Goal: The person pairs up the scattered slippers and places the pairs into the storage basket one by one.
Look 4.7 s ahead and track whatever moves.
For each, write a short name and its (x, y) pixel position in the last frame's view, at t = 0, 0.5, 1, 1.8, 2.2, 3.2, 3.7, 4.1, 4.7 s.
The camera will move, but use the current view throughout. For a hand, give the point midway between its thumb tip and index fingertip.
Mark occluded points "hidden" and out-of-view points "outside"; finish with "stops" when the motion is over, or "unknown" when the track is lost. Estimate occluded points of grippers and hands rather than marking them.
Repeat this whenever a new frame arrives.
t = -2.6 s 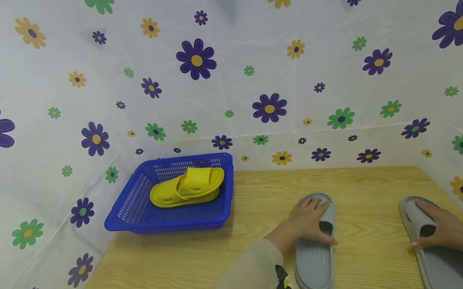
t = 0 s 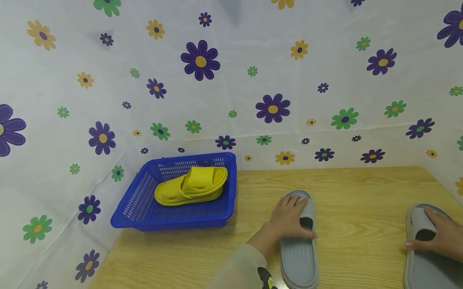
gray slipper: (299, 238) (297, 237) (295, 238) (297, 242) (297, 243) (295, 242) (292, 243) (290, 244) (289, 244)
gray slipper: (428, 250) (427, 249) (424, 252) (426, 254) (427, 253) (412, 247) (405, 248) (399, 248) (392, 246)
right hand: (400, 218) (396, 219) (394, 220) (393, 223) (391, 222) (377, 219) (369, 220) (364, 220) (357, 219)

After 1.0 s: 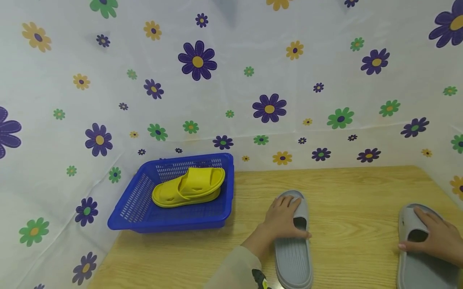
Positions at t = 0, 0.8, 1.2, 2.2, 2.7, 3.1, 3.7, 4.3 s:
gray slipper: (293, 238) (295, 241) (295, 243) (293, 241) (290, 243) (288, 244) stops
gray slipper: (420, 250) (423, 251) (424, 251) (409, 245) (402, 246) (396, 246) (389, 244) (382, 243)
right hand: (391, 218) (389, 221) (387, 221) (373, 217) (366, 218) (361, 218) (354, 217) (346, 217)

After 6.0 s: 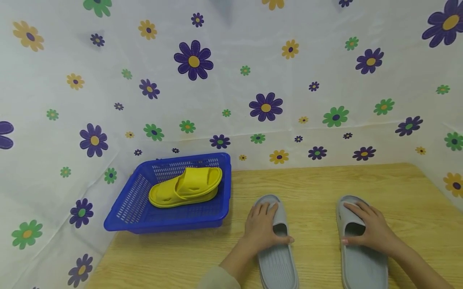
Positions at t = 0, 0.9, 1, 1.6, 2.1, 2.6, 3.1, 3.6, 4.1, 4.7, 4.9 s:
right hand: (329, 217) (329, 220) (329, 220) (329, 220) (329, 220) (328, 220) (326, 219) (340, 232) (344, 237) stops

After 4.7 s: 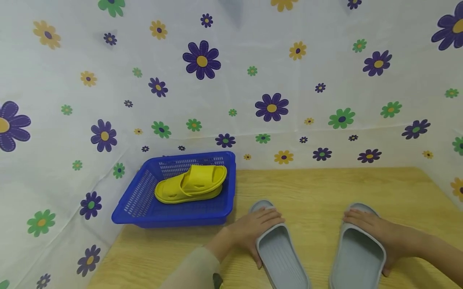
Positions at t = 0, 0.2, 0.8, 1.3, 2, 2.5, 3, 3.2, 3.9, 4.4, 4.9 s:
gray slipper: (276, 246) (277, 246) (277, 247) (278, 248) (277, 251) (276, 253) (274, 254) (274, 255) (271, 260) stops
gray slipper: (359, 249) (359, 250) (358, 250) (358, 250) (358, 254) (359, 256) (360, 257) (361, 258) (363, 261) (364, 263) (367, 264)
left hand: (264, 237) (264, 237) (264, 238) (263, 237) (263, 242) (262, 244) (261, 247) (261, 248) (257, 252) stops
right hand: (346, 240) (346, 241) (347, 241) (347, 241) (347, 243) (349, 246) (352, 250) (352, 250) (355, 252) (357, 254) (360, 256)

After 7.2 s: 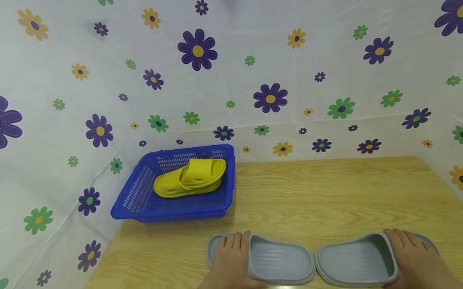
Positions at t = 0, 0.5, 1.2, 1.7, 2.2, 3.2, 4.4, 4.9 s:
gray slipper: (261, 258) (261, 258) (261, 258) (260, 258) (261, 258) (258, 254) (248, 248) (247, 242)
gray slipper: (373, 258) (373, 259) (373, 260) (373, 258) (373, 258) (372, 256) (376, 243) (375, 233)
left hand: (250, 251) (247, 250) (247, 250) (245, 250) (246, 250) (243, 247) (233, 242) (233, 236)
right hand: (365, 254) (362, 249) (363, 249) (368, 246) (366, 249) (365, 247) (370, 238) (369, 229)

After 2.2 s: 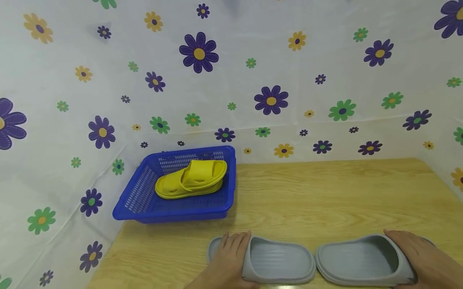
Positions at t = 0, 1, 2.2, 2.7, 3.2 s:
gray slipper: (262, 259) (258, 255) (249, 250) (248, 243) (246, 231)
gray slipper: (374, 260) (374, 258) (377, 244) (376, 234) (377, 228)
left hand: (247, 252) (244, 248) (234, 243) (234, 237) (231, 227)
right hand: (368, 251) (366, 249) (371, 239) (370, 230) (373, 224)

